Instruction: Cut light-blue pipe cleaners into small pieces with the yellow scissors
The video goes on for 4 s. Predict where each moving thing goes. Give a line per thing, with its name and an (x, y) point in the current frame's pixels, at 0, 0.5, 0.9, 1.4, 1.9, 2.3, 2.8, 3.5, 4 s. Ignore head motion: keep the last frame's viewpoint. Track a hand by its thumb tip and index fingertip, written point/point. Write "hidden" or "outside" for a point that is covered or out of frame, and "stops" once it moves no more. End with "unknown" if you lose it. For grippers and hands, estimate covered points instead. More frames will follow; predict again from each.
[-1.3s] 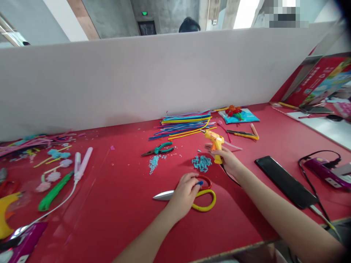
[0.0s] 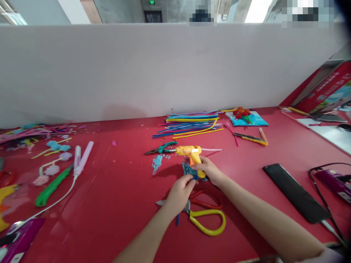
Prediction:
dark blue pipe cleaner: (186, 191) (178, 177) (173, 170) (174, 171) (174, 172) (174, 172) (175, 171) (186, 170) (187, 172)
small yellow hot glue gun: (192, 155) (213, 155) (212, 165) (212, 167) (211, 168) (211, 168) (213, 161) (215, 155) (213, 153)
left hand: (195, 180)/(200, 181) (183, 168)/(187, 173) (179, 168)/(179, 173) (179, 169)/(179, 173) (179, 169)/(180, 174) (179, 169)/(179, 174) (180, 169)/(180, 174) (192, 166)/(195, 172) (191, 169)/(194, 172)
right hand: (193, 166)/(188, 160) (212, 170)/(207, 166) (211, 173)/(204, 174) (209, 173)/(210, 184) (208, 174)/(212, 185) (207, 174)/(213, 185) unknown

